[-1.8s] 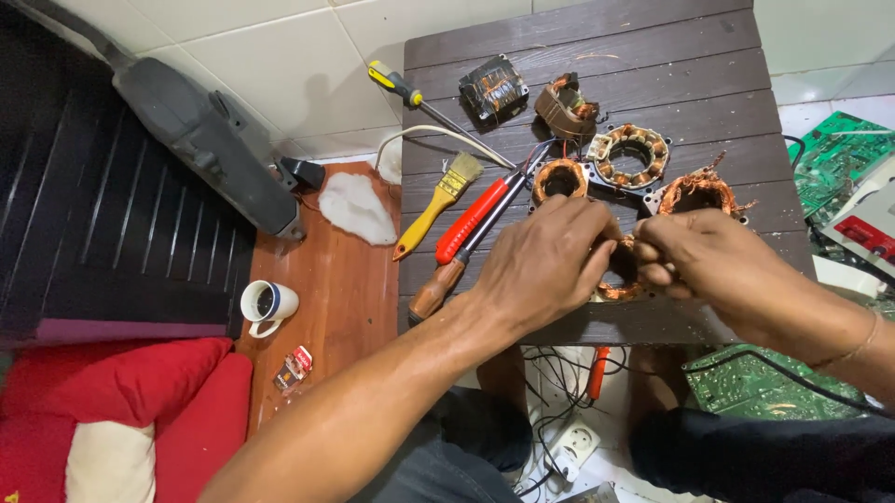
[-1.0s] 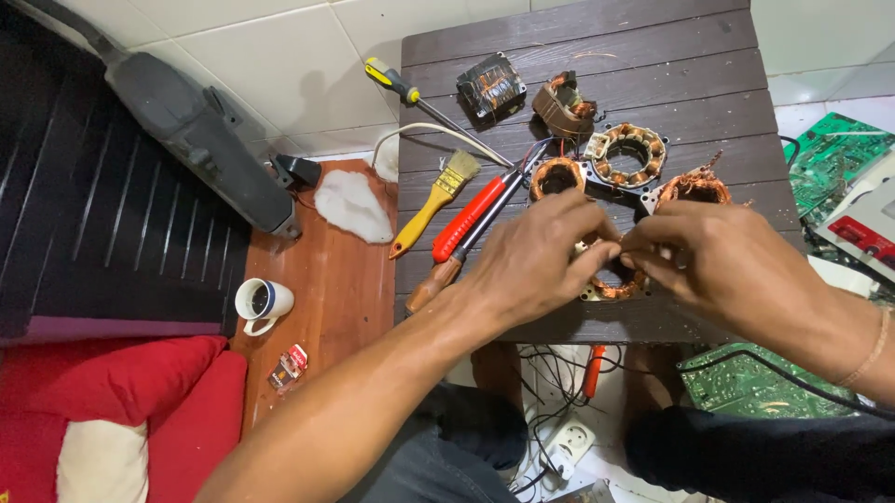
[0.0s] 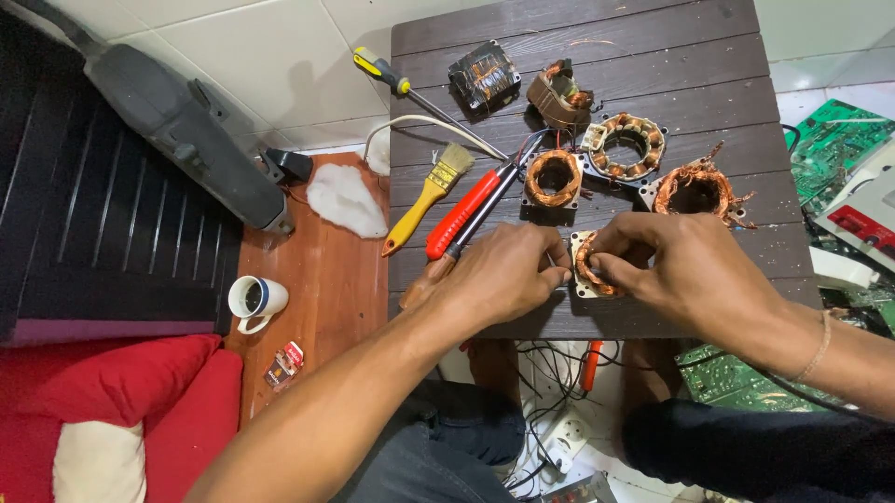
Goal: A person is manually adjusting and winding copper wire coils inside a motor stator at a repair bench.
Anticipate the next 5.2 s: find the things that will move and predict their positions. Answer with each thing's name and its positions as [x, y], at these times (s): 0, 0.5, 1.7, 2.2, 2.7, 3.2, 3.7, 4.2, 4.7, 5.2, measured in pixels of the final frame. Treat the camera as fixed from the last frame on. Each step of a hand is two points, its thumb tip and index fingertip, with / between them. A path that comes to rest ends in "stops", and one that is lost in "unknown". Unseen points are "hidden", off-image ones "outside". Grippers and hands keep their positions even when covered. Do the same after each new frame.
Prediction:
thin wire lacing needle: [552, 260] [553, 261] [585, 266] [589, 259] [589, 252] [576, 263] [565, 268] [570, 266] [570, 267] [554, 263]
left hand: [564, 276]/[561, 279] [569, 279]/[562, 280] [586, 269]/[584, 269] [589, 260]/[581, 277] [584, 259]/[581, 271] [582, 266]/[567, 278] [565, 274]/[561, 275] stops
right hand: [598, 267]/[596, 259] [596, 266]/[597, 257] [602, 262]/[603, 269] [606, 262]/[607, 251] [613, 264]/[597, 251] [631, 274]/[609, 258] [624, 283]/[615, 265] [615, 273]/[606, 259] [615, 281]/[594, 255] [607, 266]/[596, 260]

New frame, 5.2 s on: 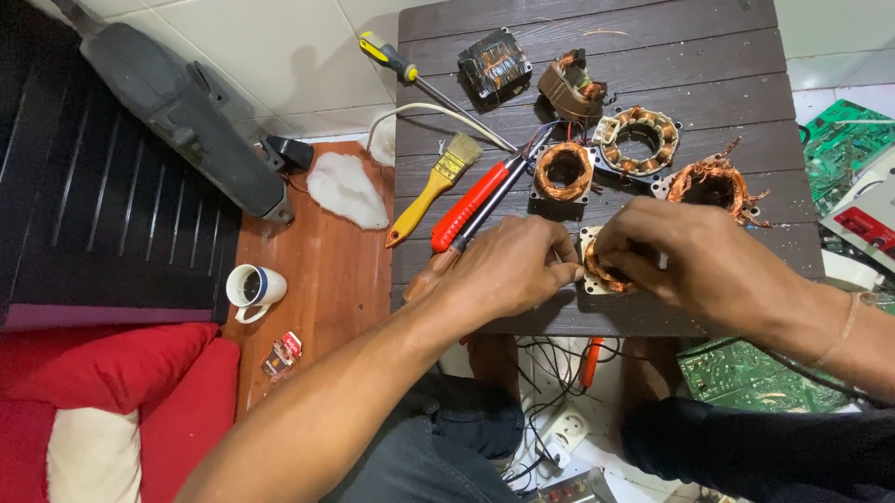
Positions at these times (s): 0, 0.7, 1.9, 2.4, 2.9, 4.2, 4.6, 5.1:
left hand: [578, 272]/[567, 276] [579, 276]/[569, 276] [560, 257]/[562, 270] [572, 267]/[572, 267] [576, 268]/[571, 270] [580, 276]/[571, 279] stops
right hand: [615, 261]/[604, 255] [621, 273]/[605, 259] [618, 267]/[609, 258] [622, 258]/[618, 258] [621, 276]/[609, 250] [625, 254]/[621, 259] [643, 260]/[626, 249] [645, 264]/[617, 243]

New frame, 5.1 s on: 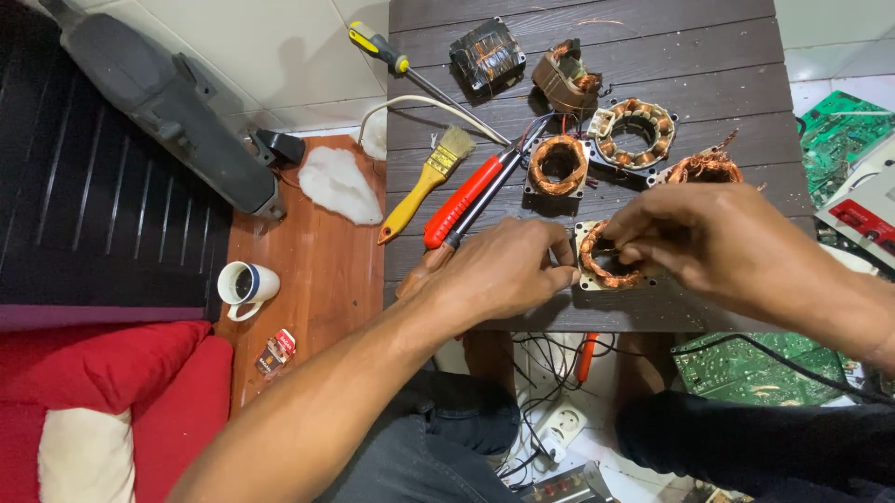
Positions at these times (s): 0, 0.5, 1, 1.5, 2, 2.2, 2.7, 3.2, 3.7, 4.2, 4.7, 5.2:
thin wire lacing needle: [554, 257] [554, 256] [555, 259] [554, 260] [554, 258] [553, 258] [551, 260] [553, 257] [556, 252] [573, 257] [565, 254] [570, 250]
left hand: [571, 276]/[561, 277] [572, 274]/[563, 276] [573, 275]/[561, 280] [573, 277]/[563, 280] [570, 276]/[561, 278] [567, 278]/[561, 278] [565, 283]/[560, 279] [566, 276]/[562, 272] [568, 274]/[566, 263] [565, 260]/[562, 269] [552, 263]/[545, 269] [569, 261]/[565, 266]
right hand: [639, 259]/[610, 239] [615, 262]/[602, 245] [613, 247]/[604, 244] [605, 259]/[607, 248] [603, 260]/[591, 248] [601, 262]/[591, 248] [618, 263]/[599, 253] [609, 257]/[598, 256] [614, 263]/[600, 256] [613, 268]/[600, 258] [606, 268]/[597, 249] [605, 267]/[601, 250]

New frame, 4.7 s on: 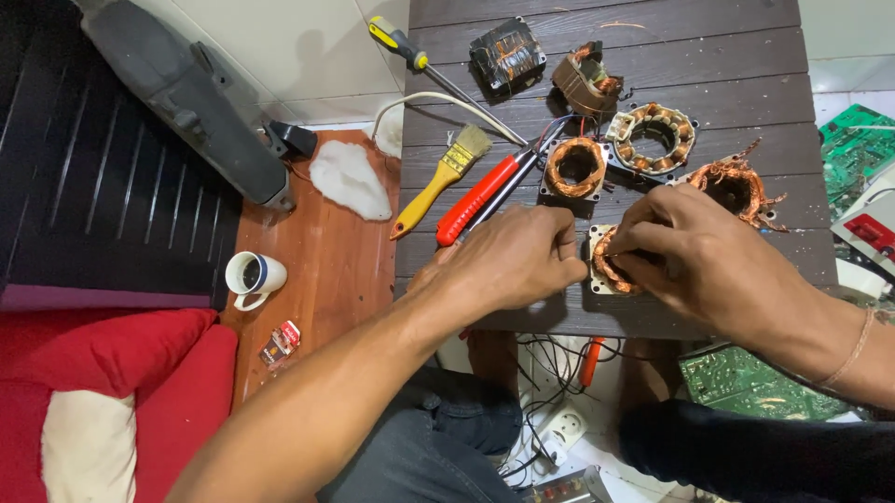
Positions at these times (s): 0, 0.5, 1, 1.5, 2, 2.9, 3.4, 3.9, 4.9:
thin wire lacing needle: [582, 256] [586, 252] [586, 257] [585, 258] [576, 245] [560, 257] [564, 257] [581, 260] [587, 260]
left hand: [568, 264]/[561, 270] [585, 263]/[580, 268] [584, 262]/[577, 269] [578, 267]/[579, 266] [566, 253]/[561, 259] [580, 274]/[568, 275] [583, 273]/[571, 275] [584, 267]/[572, 272] [584, 274]/[576, 274]
right hand: [622, 272]/[613, 252] [620, 271]/[616, 253] [618, 255]/[627, 239] [617, 263]/[619, 250] [619, 278]/[616, 251] [612, 258]/[619, 248] [618, 263]/[617, 246] [617, 270]/[615, 253] [629, 258]/[625, 249]

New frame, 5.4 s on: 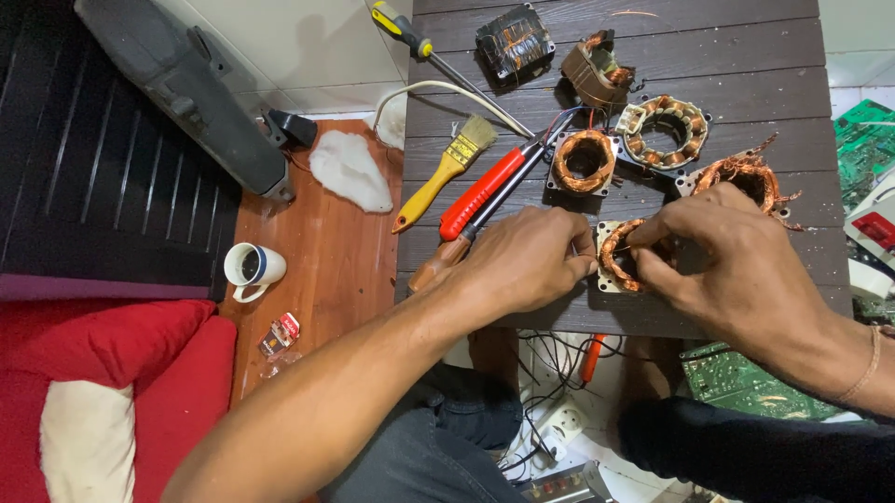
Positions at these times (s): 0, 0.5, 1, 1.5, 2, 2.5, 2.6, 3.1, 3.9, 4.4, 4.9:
thin wire lacing needle: [615, 250] [608, 254] [598, 254] [601, 247] [602, 238] [611, 234] [614, 235] [611, 243] [615, 233] [615, 229] [598, 219]
left hand: [594, 267]/[583, 270] [593, 265]/[582, 267] [576, 254]/[576, 267] [581, 245]/[559, 251] [592, 242]/[589, 241] [604, 237]/[613, 229] [611, 236]/[612, 229] [606, 246]/[604, 255] [608, 239]/[600, 245] [588, 255]/[586, 262] [605, 261]/[595, 266]
right hand: [640, 261]/[637, 248] [630, 270]/[624, 251] [624, 276]/[623, 249] [614, 268]/[612, 236] [613, 259]/[612, 239] [623, 245]/[632, 243] [624, 246]/[634, 246] [631, 275]/[616, 245] [637, 266]/[636, 231] [624, 246]/[636, 219] [601, 232]/[605, 213]

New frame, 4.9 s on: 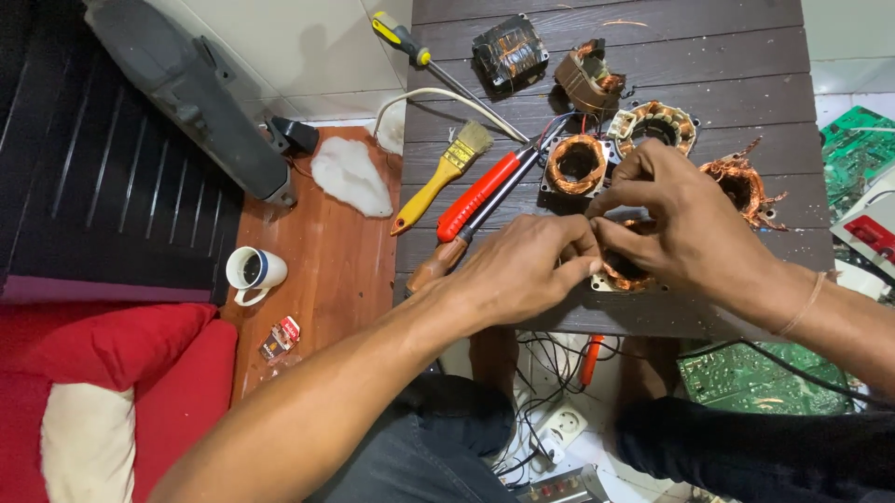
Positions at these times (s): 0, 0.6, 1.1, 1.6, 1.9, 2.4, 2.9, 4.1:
thin wire lacing needle: [590, 221] [609, 221] [591, 243] [573, 259] [578, 257] [587, 254] hidden hidden
left hand: [596, 260]/[587, 266] [585, 249]/[584, 246] [584, 240]/[578, 264] [567, 240]/[560, 245] [568, 245]/[572, 253] [581, 250]/[579, 265] [572, 228]/[558, 240] [569, 263]/[572, 236]
right hand: [593, 233]/[597, 215] [618, 221]/[612, 203] [627, 219]/[626, 204] [625, 219]/[633, 210] [624, 218]/[634, 212] [625, 217]/[632, 211] [626, 216]/[632, 213] [648, 201]/[630, 193]

